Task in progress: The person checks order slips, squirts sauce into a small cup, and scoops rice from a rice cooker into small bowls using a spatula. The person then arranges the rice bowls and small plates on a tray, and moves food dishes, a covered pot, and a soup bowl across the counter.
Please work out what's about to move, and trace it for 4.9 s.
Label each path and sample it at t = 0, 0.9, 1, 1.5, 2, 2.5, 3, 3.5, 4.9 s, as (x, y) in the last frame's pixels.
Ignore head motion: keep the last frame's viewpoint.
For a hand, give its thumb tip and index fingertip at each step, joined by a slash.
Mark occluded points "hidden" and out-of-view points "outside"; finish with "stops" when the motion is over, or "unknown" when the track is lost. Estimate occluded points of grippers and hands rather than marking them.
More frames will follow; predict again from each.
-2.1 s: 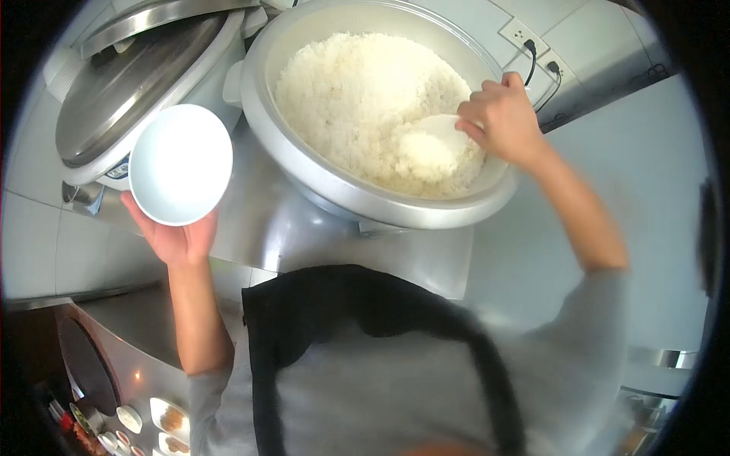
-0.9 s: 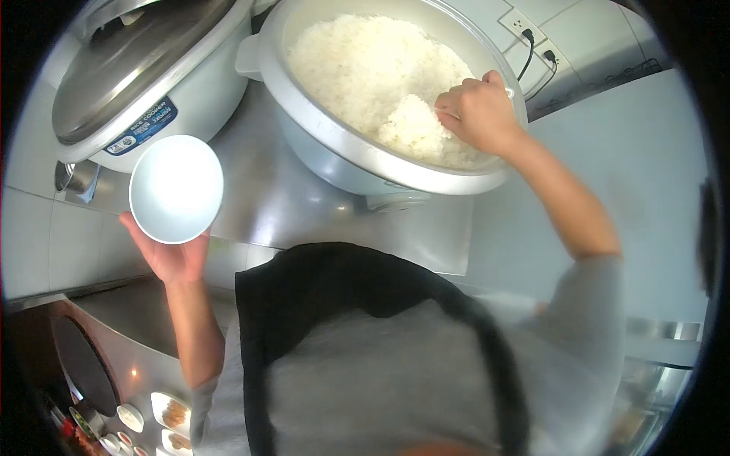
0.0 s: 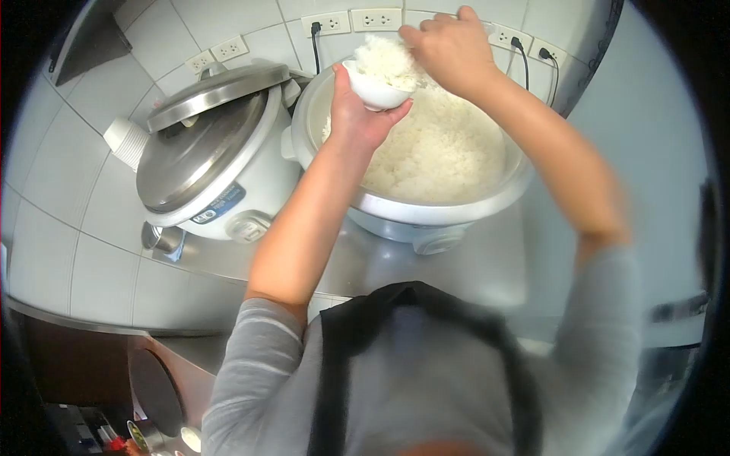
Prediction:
small white rice bowl: (380, 80) (372, 76) (370, 72) (364, 88) (356, 91) (355, 106) (354, 119) (354, 111) (326, 99)
translucent white rice paddle: (399, 51) (410, 31) (399, 61) (377, 54) (381, 47) (360, 90) (356, 84) (356, 87) (412, 119)
left hand: (336, 66)/(376, 63) (327, 67)/(371, 55) (325, 64)/(361, 50) (323, 75)/(361, 65) (311, 84)/(361, 70) (306, 86)/(364, 83) (307, 95)/(366, 88) (298, 89)/(363, 83) (260, 105)/(327, 82)
right hand: (424, 45)/(420, 42) (456, 72)/(438, 44) (434, 106)/(426, 81) (442, 100)/(414, 65) (453, 70)/(425, 42) (431, 111)/(400, 91) (445, 101)/(404, 95) (435, 74)/(396, 63) (480, 134)/(462, 119)

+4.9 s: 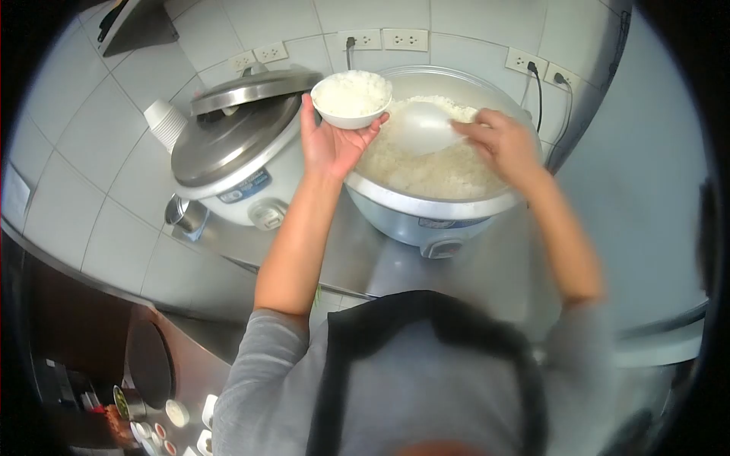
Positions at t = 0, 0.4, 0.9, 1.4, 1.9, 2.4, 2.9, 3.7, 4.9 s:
small white rice bowl: (351, 99) (271, 171) (189, 224) (200, 292) (181, 338) (181, 323) (212, 331) (261, 398) (145, 371)
translucent white rice paddle: (427, 128) (456, 99) (223, 156) (153, 194) (182, 202) (182, 202) (182, 202) hidden hidden
steel rice cooker lid: (253, 88) (253, 88) (253, 88) (253, 88) (253, 88) (244, 95) (401, 97) (300, 298) hidden
left hand: (297, 97)/(353, 87) (218, 192)/(265, 153) (162, 248)/(181, 209) (169, 309)/(185, 282) (159, 351)/(166, 329) (154, 337)/(164, 313) (183, 351)/(196, 325) (230, 432)/(241, 397) (180, 418)/(152, 409)
right hand: (481, 138)/(465, 125) (476, 118)/(459, 96) (224, 218)/(226, 210) (152, 198)/(151, 191) (153, 126)/(154, 109) (225, 74)/(221, 62) (384, 43)/(390, 29) (293, 342)/(224, 274) (151, 385)/(126, 362)

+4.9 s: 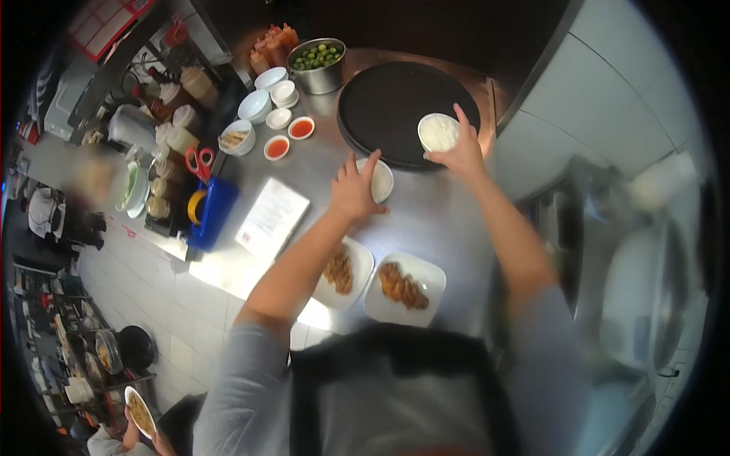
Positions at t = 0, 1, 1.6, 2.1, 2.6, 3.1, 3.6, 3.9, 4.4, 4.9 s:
small white rice bowl: (439, 133) (388, 76) stops
small white rice bowl: (375, 180) (375, 103) (369, 106) stops
square white plate of dark brown meat: (404, 290) (403, 271) (460, 128) (432, 85) stops
square white plate of light brown meat: (341, 272) (341, 272) (341, 272) (336, 267) (410, 146) (423, 129) stops
left hand: (382, 211)/(377, 152) (383, 119)/(365, 85) (284, 261)/(271, 243) (305, 273)/(307, 264) (384, 156)/(383, 149) (393, 149)/(378, 144) (231, 344)/(228, 332) (237, 364)/(232, 357) (219, 336)/(218, 333) (197, 329)/(195, 326)
right hand: (430, 156)/(459, 105) (433, 248)/(428, 241) (499, 132)/(496, 128) (455, 93)/(460, 95) (494, 205)/(493, 202) (436, 228)/(437, 223) outside/(102, 443) unknown

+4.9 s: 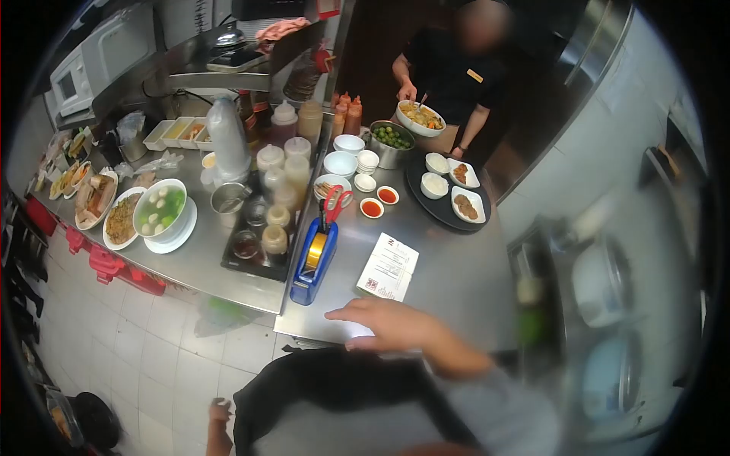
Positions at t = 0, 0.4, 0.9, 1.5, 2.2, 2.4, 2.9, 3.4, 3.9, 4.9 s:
left hand: (231, 404)/(225, 401) (208, 395)/(203, 389) (218, 401)/(212, 394) (221, 394)/(215, 386) (216, 392)/(207, 377) (216, 388)/(210, 376) (221, 368)/(216, 361) (239, 364)/(235, 354) (281, 421)/(267, 400) (505, 358)/(502, 358)
right hand: (352, 346)/(333, 315) (304, 346)/(288, 313) (316, 334)/(300, 300) (334, 329)/(314, 297) (332, 328)/(315, 295) (336, 328)/(319, 294) (550, 271)/(490, 189) (582, 253)/(540, 197) (516, 397)/(509, 354) (590, 369)/(590, 350)

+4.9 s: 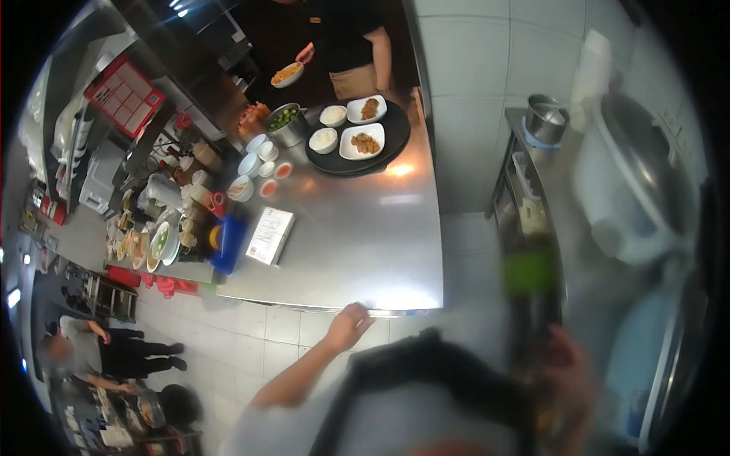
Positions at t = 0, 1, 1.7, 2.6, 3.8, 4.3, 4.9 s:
left hand: (371, 321)/(367, 320) (464, 244)/(469, 235) (457, 193)/(459, 183) (454, 184)/(454, 174) (330, 430)/(323, 425) (294, 436)/(283, 430) (217, 376)/(213, 373)

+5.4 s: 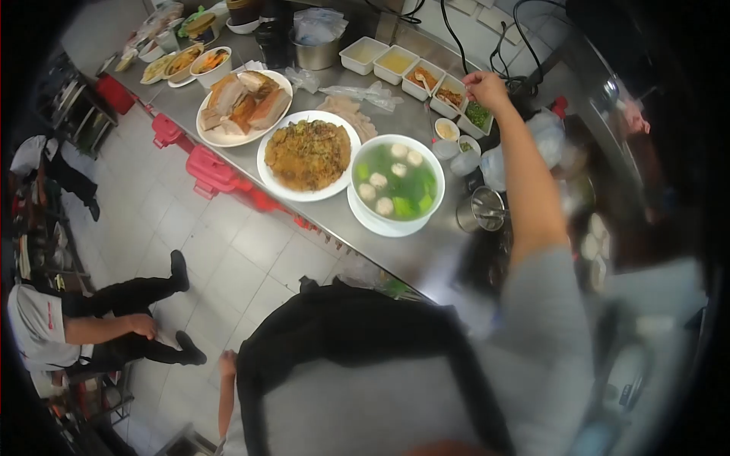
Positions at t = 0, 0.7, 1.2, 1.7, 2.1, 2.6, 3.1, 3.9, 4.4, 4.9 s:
left hand: (233, 350)/(236, 354) (217, 345)/(221, 351) (228, 255)/(231, 260) (274, 200)/(274, 204) (283, 204)/(282, 205) (289, 196)/(288, 198) (284, 197)/(283, 198) (216, 288)/(212, 288) (216, 280)/(216, 284) (164, 110)/(165, 110)
right hand: (468, 87)/(463, 83) (450, 97)/(451, 98) (458, 98)/(459, 102) (469, 82)/(468, 81) (421, 153)/(419, 150) (422, 151)/(416, 142) (478, 105)/(480, 109) (480, 120)/(483, 120) (468, 94)/(464, 91) (407, 162)/(402, 155)

